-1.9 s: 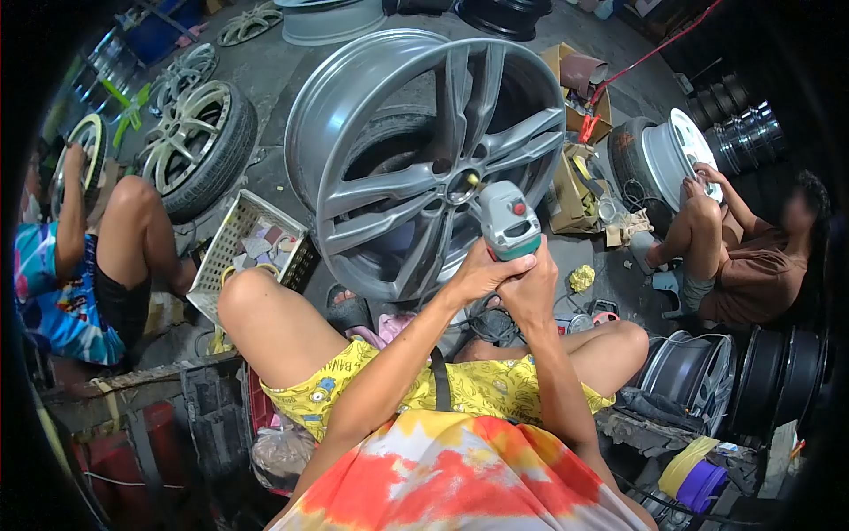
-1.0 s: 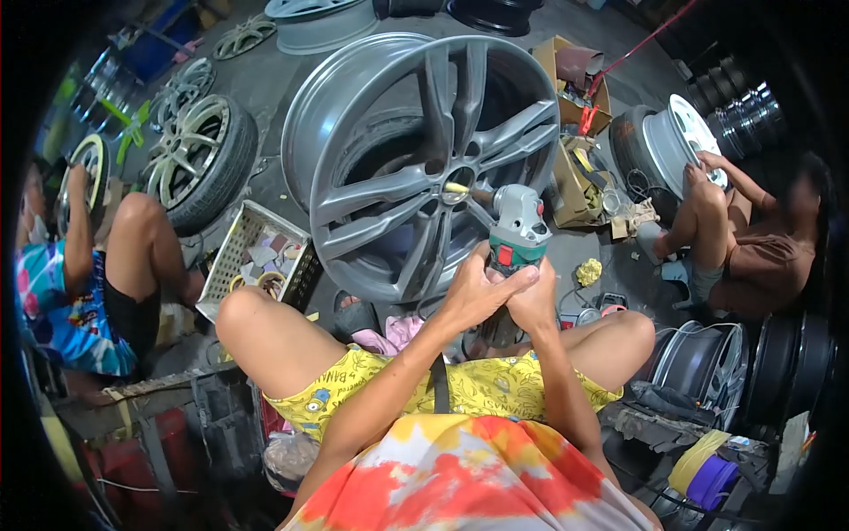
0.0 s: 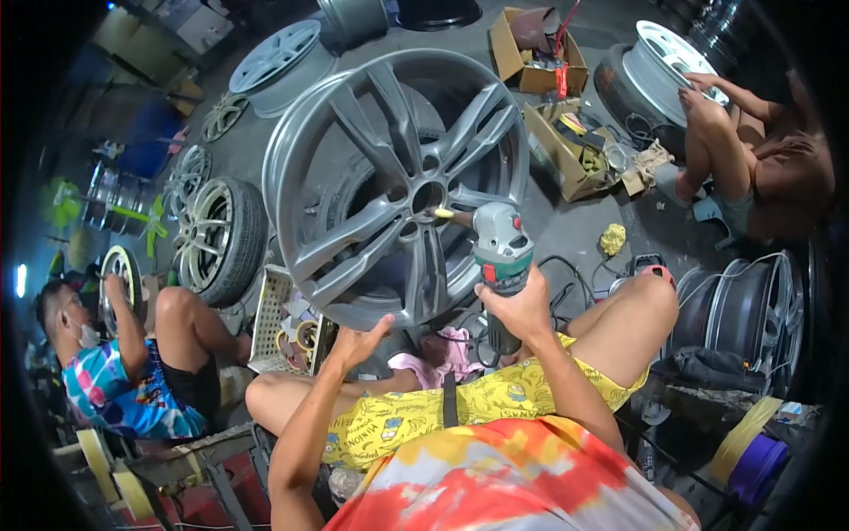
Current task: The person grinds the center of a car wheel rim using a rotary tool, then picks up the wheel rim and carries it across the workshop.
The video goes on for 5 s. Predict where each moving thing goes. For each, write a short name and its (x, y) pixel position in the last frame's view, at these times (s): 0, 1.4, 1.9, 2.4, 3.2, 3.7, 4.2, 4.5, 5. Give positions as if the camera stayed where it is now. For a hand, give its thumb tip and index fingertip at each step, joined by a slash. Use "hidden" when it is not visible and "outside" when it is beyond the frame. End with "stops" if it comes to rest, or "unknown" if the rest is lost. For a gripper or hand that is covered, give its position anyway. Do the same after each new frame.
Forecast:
gray and teal angle grinder: (504, 260) (497, 241) (500, 247) (502, 246) (500, 251) (500, 242) (500, 237) (489, 221) (470, 217)
left hand: (392, 315)/(386, 314) (513, 272)/(510, 251) (525, 262)/(512, 241) (524, 263)/(516, 247) (522, 266)/(512, 243) (520, 263)/(507, 230) (524, 253)/(514, 226) (512, 234)/(520, 219) (488, 228)/(502, 212)
right hand: (484, 284)/(505, 254) (488, 269)/(505, 234) (490, 275)/(505, 238) (490, 272)/(505, 245) (485, 278)/(504, 243) (484, 265)/(501, 233) (490, 261)/(505, 227) (488, 244)/(503, 216) (468, 247)/(490, 216)

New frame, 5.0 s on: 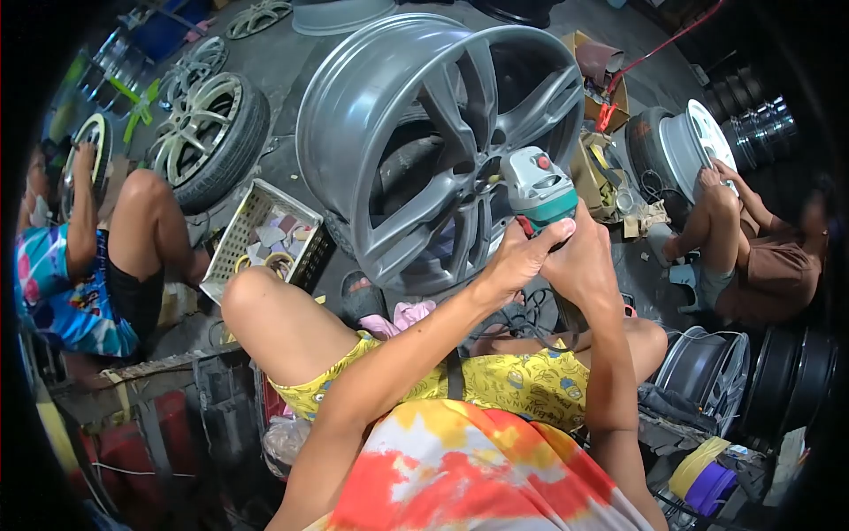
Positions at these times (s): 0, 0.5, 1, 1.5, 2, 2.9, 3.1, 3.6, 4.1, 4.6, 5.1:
gray and teal angle grinder: (545, 203) (548, 205) (552, 218) (555, 219) (551, 233) (556, 229) (555, 231) (554, 230) (559, 225) (541, 240) (542, 243)
left hand: (569, 220)/(570, 210) (574, 219)/(575, 214) (572, 238)/(568, 228) (577, 241)/(571, 234) (569, 257)/(558, 228) (581, 249)/(567, 227) (582, 252)/(564, 226) (578, 250)/(567, 234) (584, 245)/(576, 236) (560, 261)/(548, 237) (565, 261)/(555, 242)
right hand: (534, 229)/(561, 209) (537, 232)/(558, 209) (538, 242)/(561, 216) (546, 244)/(563, 218) (530, 252)/(552, 226) (543, 250)/(561, 221) (541, 257)/(558, 225) (539, 257)/(549, 234) (544, 251)/(558, 223) (523, 260)/(550, 231) (524, 262)/(545, 236)

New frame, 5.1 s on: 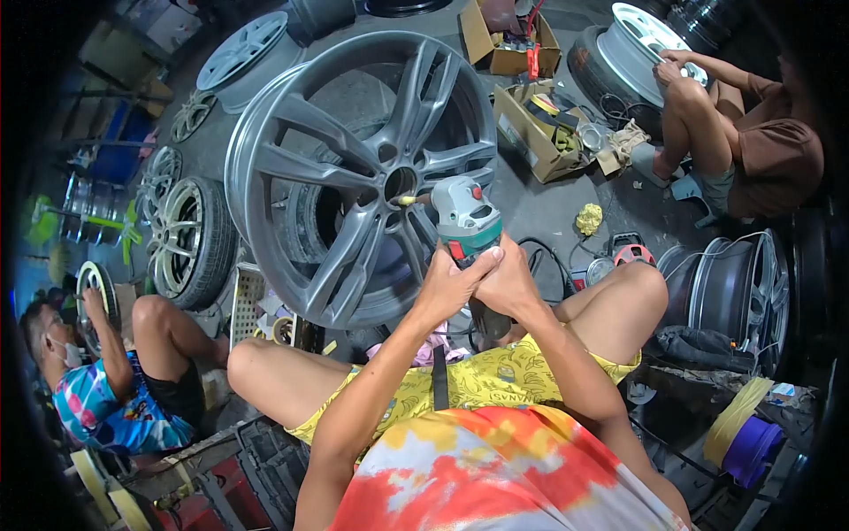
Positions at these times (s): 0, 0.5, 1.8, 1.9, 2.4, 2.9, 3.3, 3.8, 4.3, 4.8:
gray and teal angle grinder: (470, 235) (468, 236) (462, 223) (467, 212) (544, 205) (552, 215) (500, 224) (448, 217) (449, 206) (454, 212)
left hand: (497, 245)/(488, 226) (493, 253)/(487, 233) (415, 331)/(395, 350) (388, 344)/(371, 348) (385, 309)/(373, 301) (322, 295)/(308, 265) (290, 298)/(268, 319) (424, 319)/(411, 298) (469, 217)/(471, 212) (480, 226)/(474, 212)
right hand: (456, 262)/(472, 226) (450, 266)/(473, 227) (451, 256)/(471, 212) (457, 250)/(472, 212) (522, 230)/(524, 215) (532, 231)/(532, 209) (480, 246)/(493, 211) (430, 244)/(450, 207) (441, 231)/(452, 199) (445, 232)/(454, 203)

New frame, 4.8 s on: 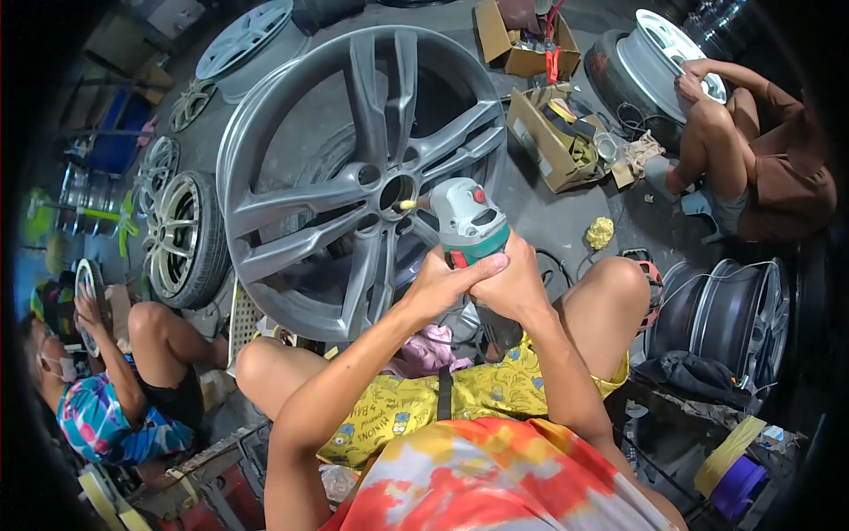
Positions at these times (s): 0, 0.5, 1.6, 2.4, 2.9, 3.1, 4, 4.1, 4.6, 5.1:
gray and teal angle grinder: (474, 239) (473, 241) (468, 247) (465, 245) (449, 219) (439, 218) (459, 213) (461, 219) (460, 224) (466, 241)
left hand: (502, 259)/(494, 237) (500, 261)/(491, 245) (493, 268)/(487, 246) (487, 271)/(489, 241) (470, 245)/(491, 224) (451, 240)/(486, 225) (473, 234)/(499, 238) (471, 244)/(500, 242) (475, 254)/(498, 245) (481, 278)/(494, 258)
right hand: (464, 261)/(474, 228) (463, 265)/(469, 236) (455, 268)/(470, 226) (450, 265)/(474, 238) (441, 253)/(457, 213) (437, 251)/(453, 211) (456, 246)/(469, 215) (462, 253)/(475, 222) (452, 259)/(465, 220) (446, 271)/(464, 236)

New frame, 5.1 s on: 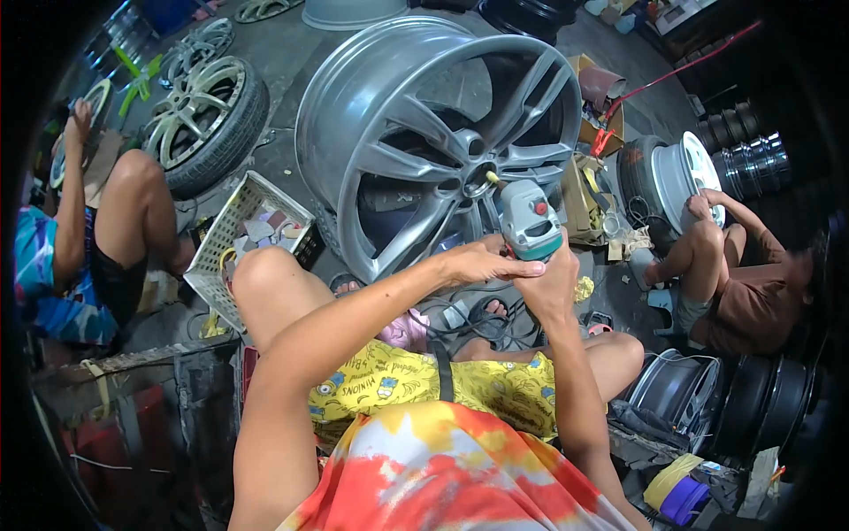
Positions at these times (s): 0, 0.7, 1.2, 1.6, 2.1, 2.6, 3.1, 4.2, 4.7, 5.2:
gray and teal angle grinder: (533, 239) (529, 242) (537, 244) (532, 241) (529, 243) (526, 243) (524, 243) (529, 219) (534, 238) (538, 246)
left hand: (539, 271)/(538, 263) (537, 274)/(536, 260) (549, 273)/(544, 263) (547, 267)/(543, 260) (537, 271)/(533, 254) (536, 271)/(532, 251) (544, 271)/(534, 257) (541, 243)/(539, 242) (549, 265)/(544, 256) (552, 276)/(544, 259)
right hand: (509, 255)/(537, 233) (509, 255)/(533, 227) (513, 262)/(535, 238) (509, 263)/(528, 242) (508, 255)/(533, 231) (505, 256)/(530, 230) (503, 261)/(520, 238) (506, 240)/(533, 217) (515, 257)/(539, 230) (515, 262)/(541, 236)

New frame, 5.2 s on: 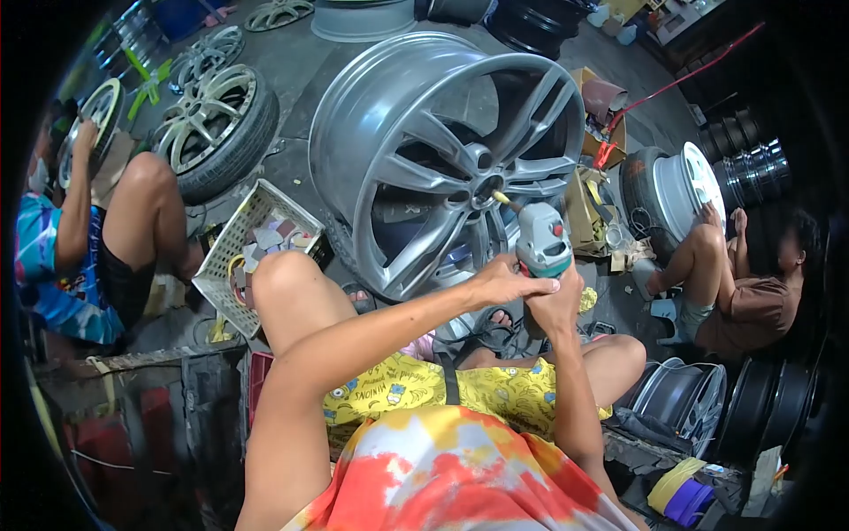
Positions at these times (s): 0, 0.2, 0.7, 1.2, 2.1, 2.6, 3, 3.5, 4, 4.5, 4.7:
gray and teal angle grinder: (544, 256) (541, 267) (543, 266) (533, 274) (539, 272) (527, 278) (544, 257) (544, 286) (580, 283) (568, 280) (564, 282)
left hand: (557, 284)/(549, 269) (550, 294)/(532, 270) (552, 292)/(535, 266) (540, 302)/(524, 272) (547, 300)/(534, 268) (534, 306)/(516, 276) (549, 283)/(533, 252) (494, 321)/(476, 310) (407, 283)/(395, 275) (388, 266)/(382, 256) (376, 208)/(365, 208)
right hand: (521, 271)/(546, 246) (518, 283)/(539, 259) (519, 280)/(537, 260) (510, 288)/(525, 273) (514, 283)/(535, 263) (500, 292)/(518, 273) (520, 267)/(541, 248) (519, 292)/(532, 276) (565, 279)/(570, 262) (555, 276)/(564, 262) (548, 278)/(563, 261)

